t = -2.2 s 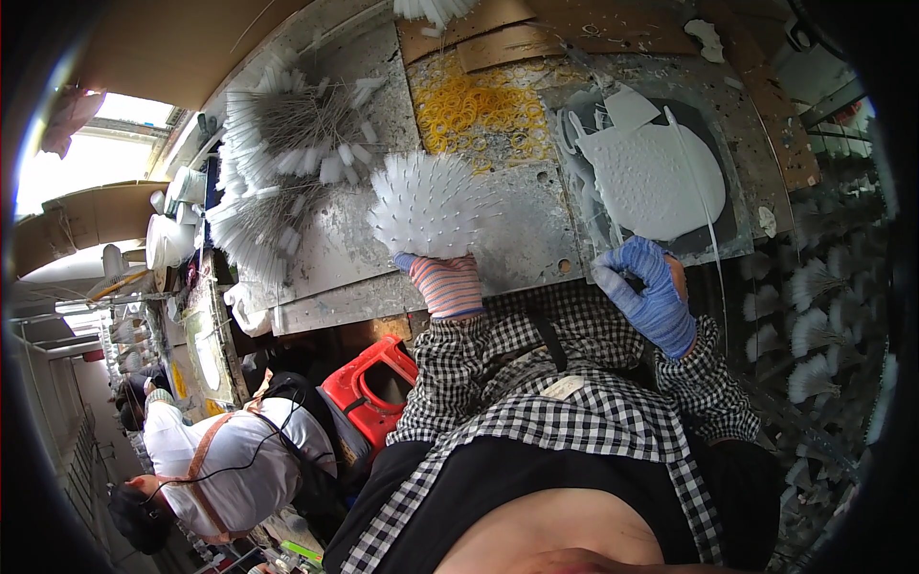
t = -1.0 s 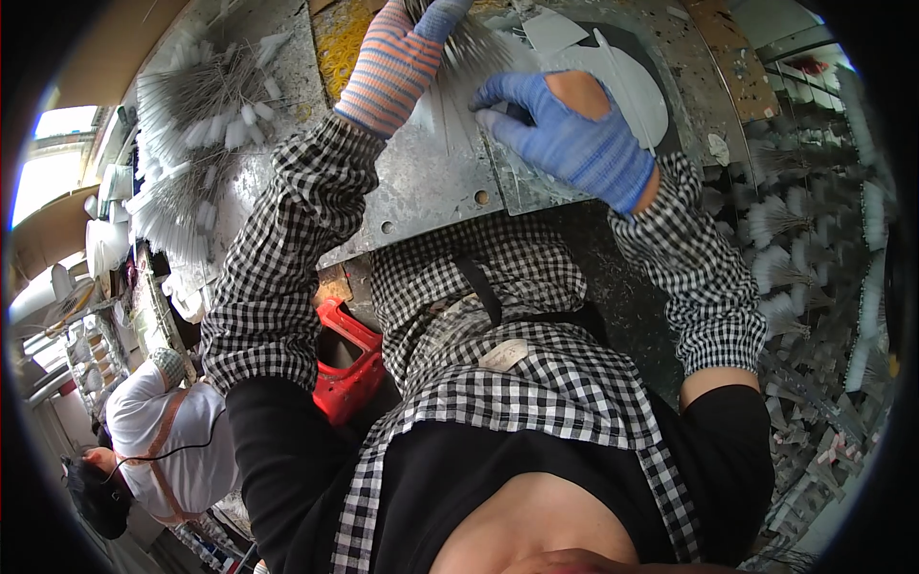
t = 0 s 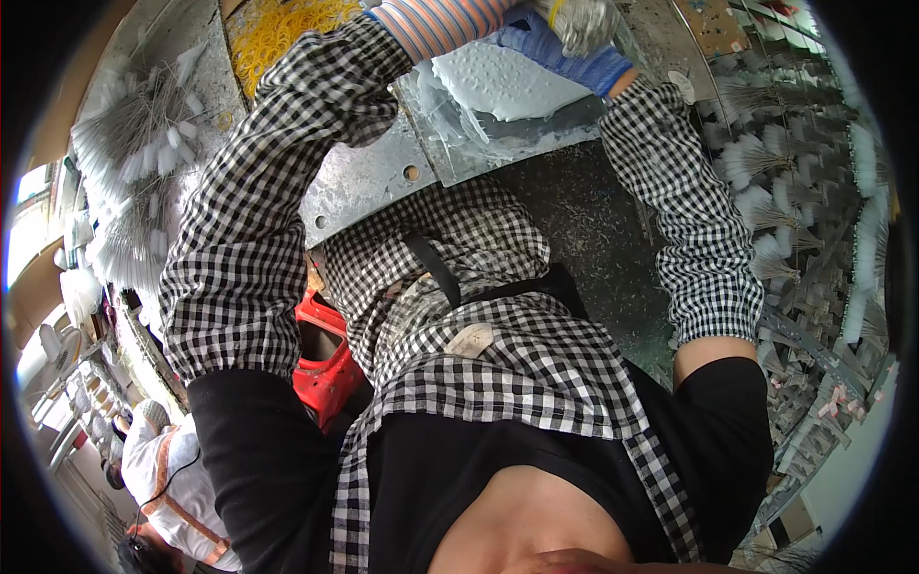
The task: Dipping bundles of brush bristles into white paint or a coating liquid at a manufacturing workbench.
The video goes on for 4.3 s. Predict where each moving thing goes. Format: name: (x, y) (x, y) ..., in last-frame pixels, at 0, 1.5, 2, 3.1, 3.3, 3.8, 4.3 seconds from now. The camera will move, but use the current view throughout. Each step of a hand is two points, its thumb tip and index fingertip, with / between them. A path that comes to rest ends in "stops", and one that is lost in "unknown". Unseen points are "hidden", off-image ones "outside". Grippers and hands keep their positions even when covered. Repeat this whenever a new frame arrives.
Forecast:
bundle of white wire-handled brushes: (553, 20) (437, 13) (159, 64) hidden hidden hidden hidden
right hand: (491, 29)/outside outside outside unknown

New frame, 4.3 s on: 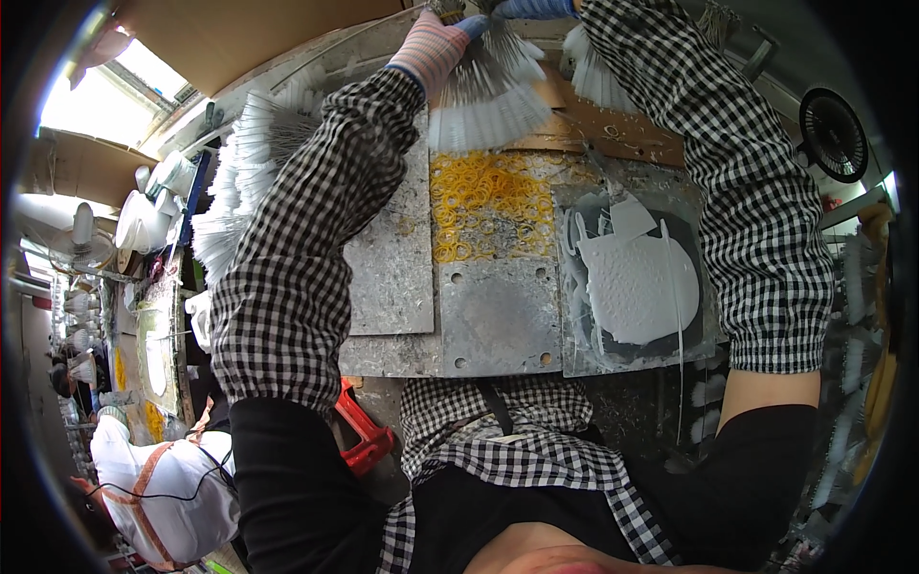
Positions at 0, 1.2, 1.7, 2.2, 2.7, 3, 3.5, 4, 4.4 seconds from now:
bundle of white wire-handled brushes: (481, 69) (356, 108) stops
bundle of white wire-handled brushes: hidden hidden hidden (248, 298) (261, 318) (273, 333) (271, 335) (276, 329) (278, 350)
left hand: (469, 29)/(464, 9) (239, 350)/(241, 340) (264, 259)/(251, 218) (268, 307)/(257, 290) (283, 312)/(280, 296) (309, 323)/(306, 302) (305, 320)/(308, 295) (304, 318)/(299, 297) (301, 325)/(301, 320)
right hand: (494, 15)/outside (327, 248)/(326, 234) (308, 208)/(307, 204) (328, 209)/(327, 200) (274, 276)/(273, 269) (290, 297)/(283, 276) (279, 253)/(271, 239) (297, 261)/(296, 256) (294, 263)/(293, 262)

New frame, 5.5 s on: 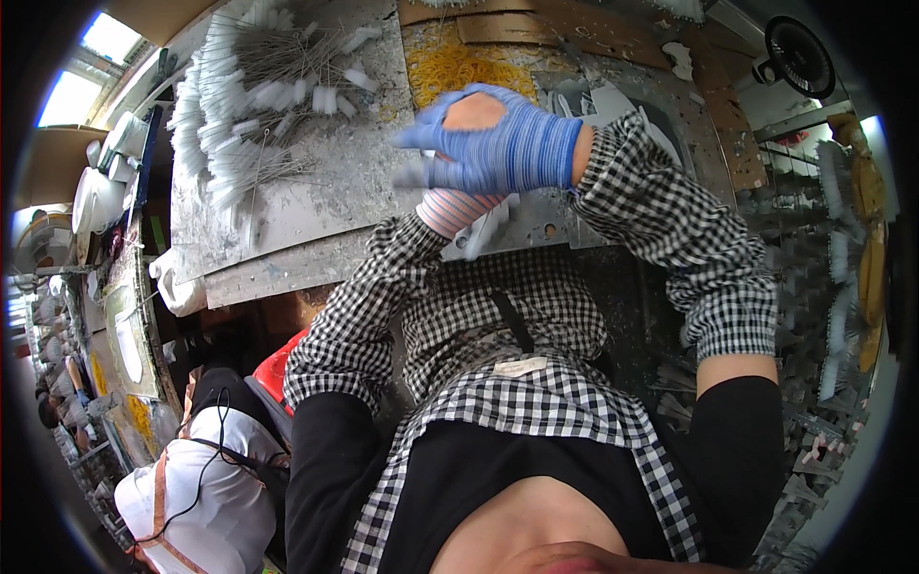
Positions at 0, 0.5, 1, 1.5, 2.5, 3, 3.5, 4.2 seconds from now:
bundle of white wire-handled brushes: (485, 215) (461, 150) (466, 181) (493, 174) (495, 213) (482, 176) (485, 185) (497, 201)
left hand: (522, 147)/(513, 112) (488, 97)/(464, 64) (455, 127)/(471, 106) (530, 185)/(541, 169) (526, 158)/(544, 148) (512, 83)/(527, 73) (510, 105)/(527, 86) (511, 143)/(530, 137)
right hand: (406, 202)/(375, 138) (453, 227)/(451, 29) (444, 185)/(439, 143) (453, 201)/(455, 180) (467, 173)/(459, 149) (454, 151)/(452, 133) (453, 171)/(451, 139) (453, 194)/(458, 179)

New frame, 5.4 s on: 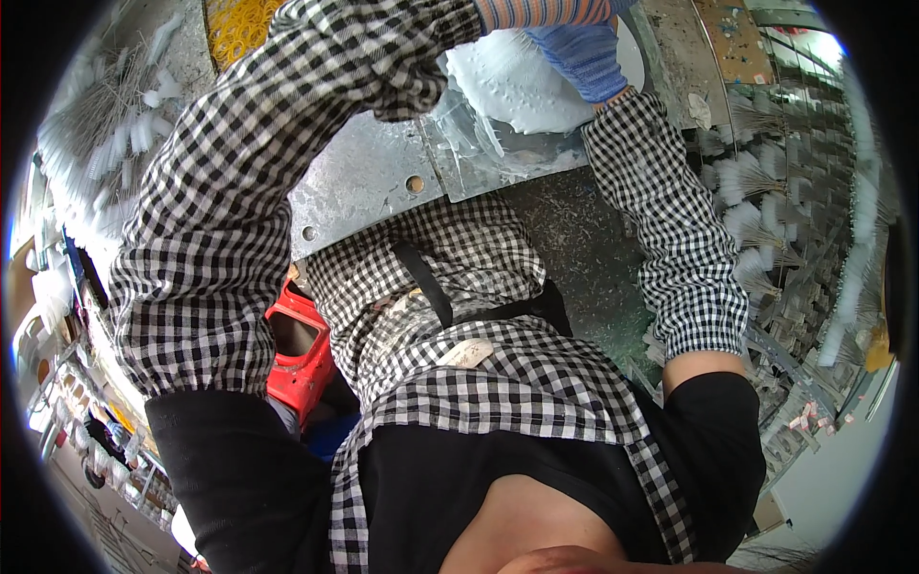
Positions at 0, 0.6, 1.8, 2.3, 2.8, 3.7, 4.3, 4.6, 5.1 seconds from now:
bundle of white wire-handled brushes: (520, 60) (513, 72) (518, 74) (520, 76) (560, 88) (491, 81) (501, 63) (237, 115) (223, 127)
left hand: outside outside outside outside (609, 17)/outside (585, 13)/outside (515, 74)/(548, 12) (317, 121)/(324, 102) (284, 141)/(281, 135)
right hand: (516, 7)/outside (498, 5)/outside (493, 0)/outside outside (495, 33)/(507, 12) (500, 57)/(514, 8) (430, 54)/outside (370, 95)/(354, 52) (313, 15)/(311, 12)

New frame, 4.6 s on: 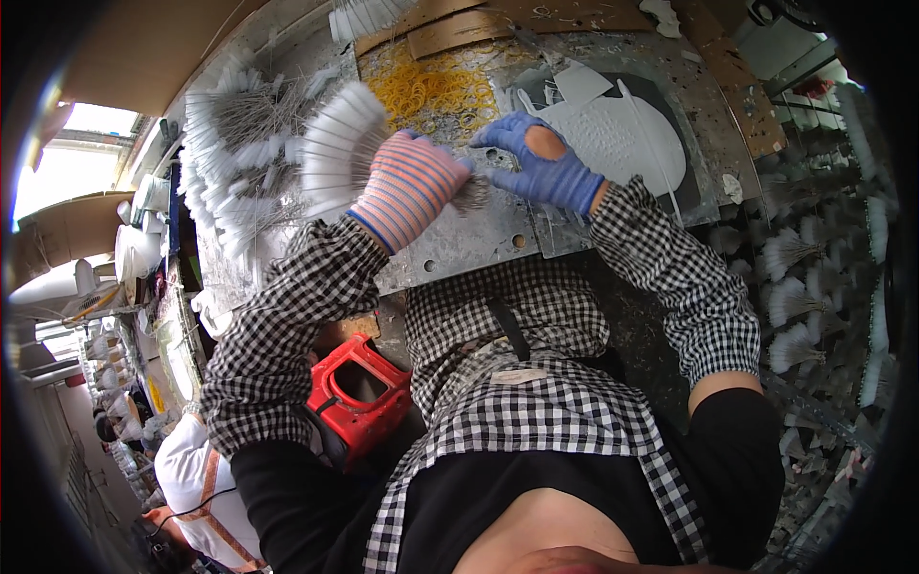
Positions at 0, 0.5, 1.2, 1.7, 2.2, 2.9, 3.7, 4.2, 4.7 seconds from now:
bundle of white wire-handled brushes: (381, 161) (360, 168) (353, 180) (364, 180) (389, 196) (433, 219) (450, 187) (443, 217) (425, 217)
yellow rubber band: hidden hidden hidden (380, 102) (402, 126) (463, 103) hidden hidden hidden
left hand: (444, 182)/(450, 169) (410, 192)/(407, 188) (387, 129)/(370, 129) (389, 116)/(381, 114) (419, 135)/(407, 144) (489, 185)/(475, 165) (387, 183)/(425, 151) (486, 246)/(484, 222) (481, 248)/(473, 223)
right hand: (486, 170)/(477, 133) (438, 94)/(436, 91) (443, 96)/(441, 91) (403, 100)/(395, 87) (450, 128)/(448, 114) (476, 75)/(429, 75) (584, 129)/(586, 85) (583, 223)/(582, 218) (567, 236)/(565, 233)

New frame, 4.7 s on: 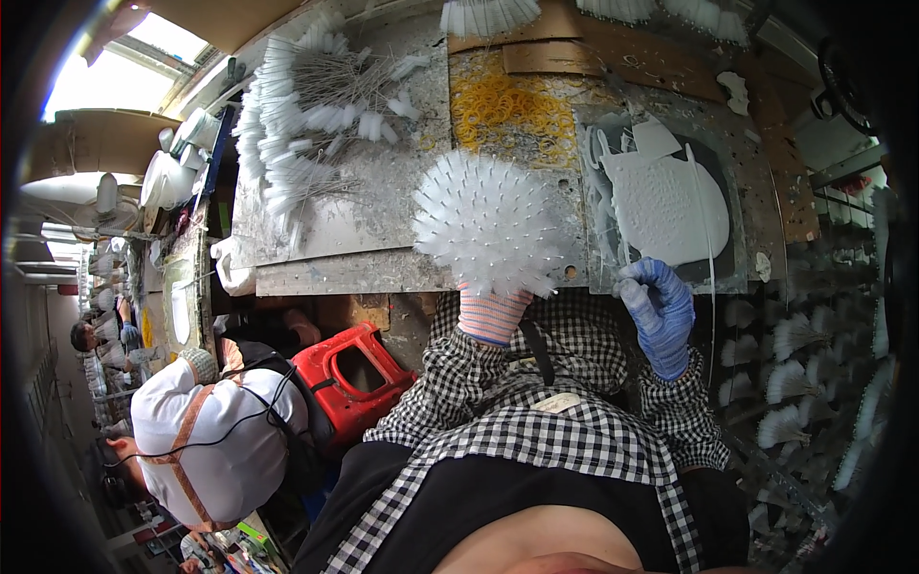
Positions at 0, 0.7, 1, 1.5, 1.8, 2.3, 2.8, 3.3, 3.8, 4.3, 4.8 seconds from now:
bundle of white wire-handled brushes: (488, 227) (503, 177) (518, 153) (608, 136) (660, 119) (643, 145) (652, 109) (640, 143) (647, 139) (645, 113) (640, 99)
yellow rubber band: hidden (455, 103) (494, 72) (630, 82) (689, 108) (686, 104) (684, 99) (666, 161) (675, 164) (675, 110) (668, 92)
left hand: (534, 270)/(532, 245) (501, 143)/(509, 124) (525, 122)/(537, 102) (643, 125)/(650, 99) (685, 142)/(684, 111) (691, 122)/(705, 88) (678, 124)/(694, 93) (658, 155)/(686, 142) (657, 168)/(686, 144) (676, 137)/(674, 110) (667, 129)/(673, 99)
right hand: (625, 282)/(624, 279) (605, 212)/(603, 200) (578, 206)/(585, 192) (619, 186)/(623, 156) (652, 178)/(653, 160) (648, 172)/(662, 146) (647, 169)/(659, 153) (635, 182)/(641, 152) (643, 183)/(642, 168) (645, 172)/(651, 162) (645, 171)/(648, 152)

